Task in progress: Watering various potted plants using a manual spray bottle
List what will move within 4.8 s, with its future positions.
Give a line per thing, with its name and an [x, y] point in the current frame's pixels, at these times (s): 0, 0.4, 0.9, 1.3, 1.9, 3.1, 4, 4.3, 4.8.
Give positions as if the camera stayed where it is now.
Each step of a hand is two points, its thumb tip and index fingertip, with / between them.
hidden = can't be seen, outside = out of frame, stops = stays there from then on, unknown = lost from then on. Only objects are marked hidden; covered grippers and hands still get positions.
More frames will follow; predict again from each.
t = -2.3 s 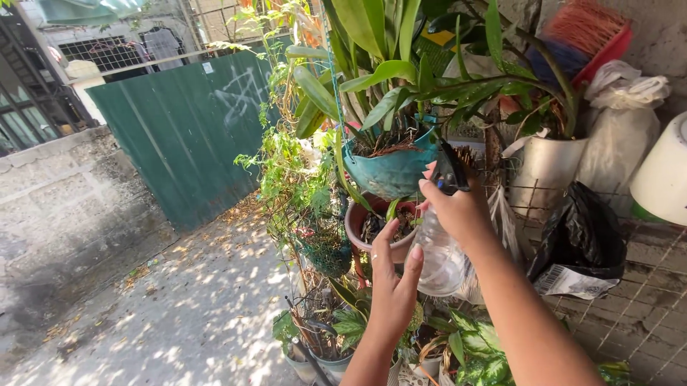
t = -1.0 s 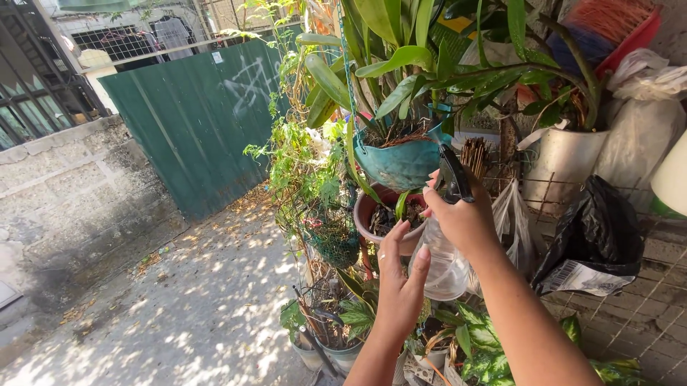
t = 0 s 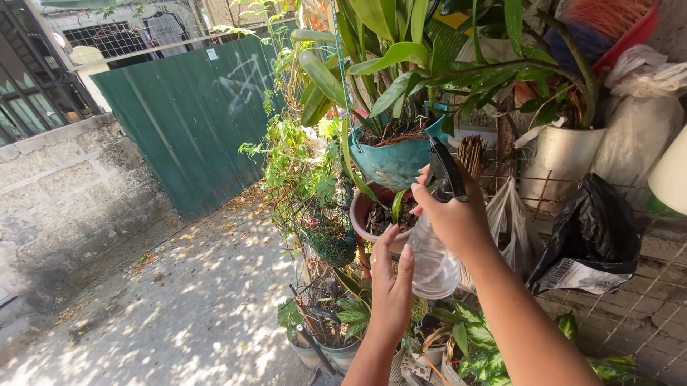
clear spray bottle with black trigger nozzle: [436, 238] [433, 246] [476, 302] [447, 349] outside outside outside outside outside
left hand: [406, 250]/[399, 228] [395, 253]/[389, 232] [373, 273]/[367, 254] [381, 289]/[377, 276] [395, 330]/[391, 322] outside/[413, 379] outside/[387, 381] outside/[375, 378] outside/[383, 383]
right hand: [417, 186]/[421, 180] [417, 195]/[420, 188] [465, 256]/[486, 244] [433, 302]/[440, 294] outside [412, 382]/[425, 376] outside/[395, 377] outside/[389, 380] outside/[401, 385]

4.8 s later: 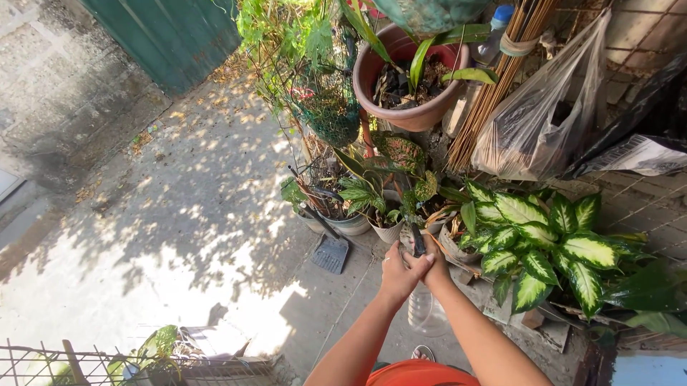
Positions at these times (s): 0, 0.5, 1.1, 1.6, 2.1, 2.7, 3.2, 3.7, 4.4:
clear spray bottle with black trigger nozzle: [420, 283] [436, 297] [427, 260] [447, 252] [531, 341] [564, 363] [478, 333] [431, 312] [427, 309]
left hand: [434, 258]/[397, 244] [449, 270]/[418, 255] [441, 270]/[401, 249] [452, 281]/[411, 242] [473, 296]/[444, 256] [544, 342]/[529, 294] [505, 341]/[503, 302] [447, 292]/[446, 288] [444, 296]/[447, 283]
right hand: [405, 254]/[414, 245] [417, 263]/[423, 259] [409, 258]/[412, 243] [430, 247]/[450, 232] [539, 306]/[552, 306] [564, 335]/[593, 333] [445, 333]/[495, 319] [412, 330]/[430, 317] [406, 319]/[427, 309]

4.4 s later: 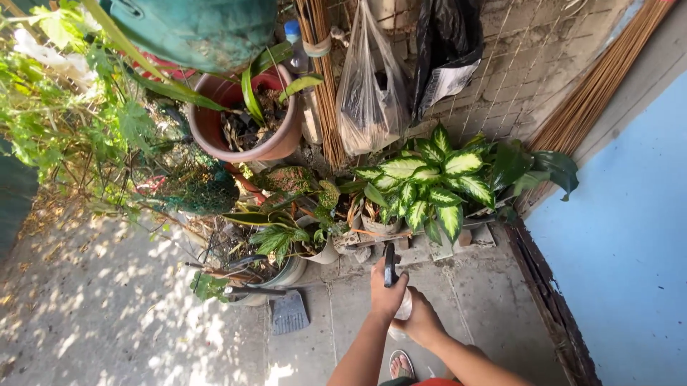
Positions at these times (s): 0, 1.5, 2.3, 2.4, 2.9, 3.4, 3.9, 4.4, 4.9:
clear spray bottle with black trigger nozzle: [398, 296] [401, 301] [412, 299] [414, 300] [417, 304] [418, 308] [421, 311] [426, 310] [433, 314]
left hand: [403, 275]/[398, 262] [408, 277]/[402, 271] [422, 277]/[413, 273] [429, 280]/[418, 268] [432, 285]/[425, 278] [432, 292]/[428, 285] [435, 295]/[428, 290] [442, 295]/[435, 290] [454, 299]/[443, 293]
right hand: [387, 318]/[397, 295] [388, 323]/[398, 300] [395, 316]/[409, 292] [398, 316]/[413, 295] [397, 320]/[414, 299] [398, 327]/[415, 307] [400, 329]/[418, 309] [403, 327]/[423, 304] [412, 325]/[431, 304]

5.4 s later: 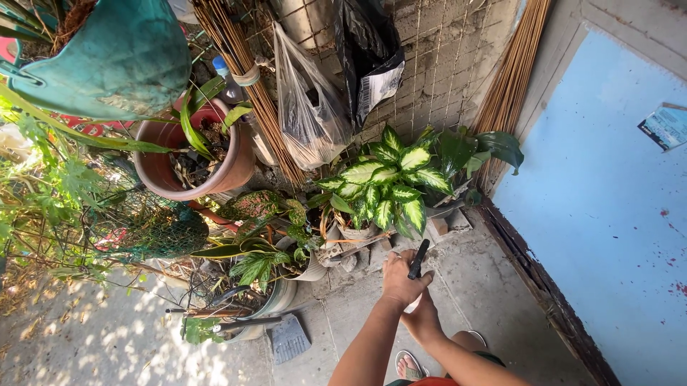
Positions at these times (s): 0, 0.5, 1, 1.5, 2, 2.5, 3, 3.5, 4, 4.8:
clear spray bottle with black trigger nozzle: [412, 292] [416, 287] [416, 288] [420, 286] [415, 286] [395, 288] [373, 295] [352, 305] [345, 308] [304, 318]
left hand: [432, 274]/[421, 264] [437, 272]/[426, 259] [434, 271]/[422, 260] [444, 270]/[433, 258] [437, 277]/[432, 243] [403, 275]/[395, 264] [373, 276]/[367, 269] [348, 284]/[342, 283] [341, 287]/[334, 281] [274, 291]/[276, 290]
right hand: [392, 306]/[413, 280] [395, 301]/[414, 277] [397, 301]/[413, 277] [401, 297]/[415, 274] [395, 294]/[414, 271] [383, 313]/[394, 286] [371, 320]/[374, 291] [356, 332]/[353, 302] [350, 335]/[346, 302] [316, 344]/[314, 302]

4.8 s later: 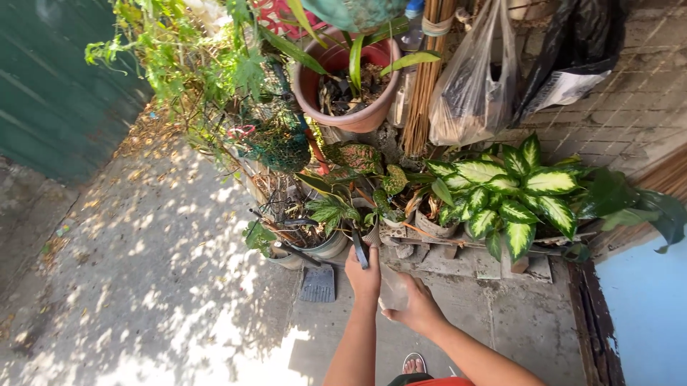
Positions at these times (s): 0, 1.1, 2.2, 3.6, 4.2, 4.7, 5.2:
clear spray bottle with black trigger nozzle: [386, 284] [375, 281] [372, 247] [386, 209] [390, 180] [379, 172] [374, 175]
left hand: [372, 247]/[372, 247] [370, 250]/[361, 243] [356, 223]/[354, 224] [391, 183]/[366, 177] [402, 153]/[355, 135] [398, 150]/[350, 127] [390, 152]/[330, 135]
right hand: [386, 313]/[396, 275] [376, 312]/[388, 275] [378, 271]/[377, 242] [370, 200]/[363, 199] [373, 165]/[359, 152] [351, 168]/[341, 152] [345, 165]/[337, 140]

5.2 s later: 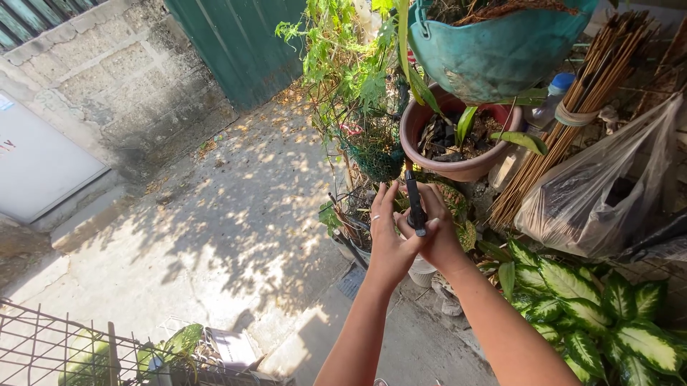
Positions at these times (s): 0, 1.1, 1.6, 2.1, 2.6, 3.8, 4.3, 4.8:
left hand: [440, 227]/[397, 182] [446, 232]/[406, 197] [441, 232]/[401, 199] [440, 235]/[401, 200] [440, 234]/[402, 200] [443, 237]/[403, 202] [458, 238]/[457, 226] unknown
right hand: [403, 213]/[405, 188] [407, 221]/[417, 202] [408, 220]/[415, 192] [410, 220]/[418, 195] [410, 223]/[415, 202] [412, 224]/[422, 200] [421, 216]/[429, 197] [422, 218]/[431, 197]

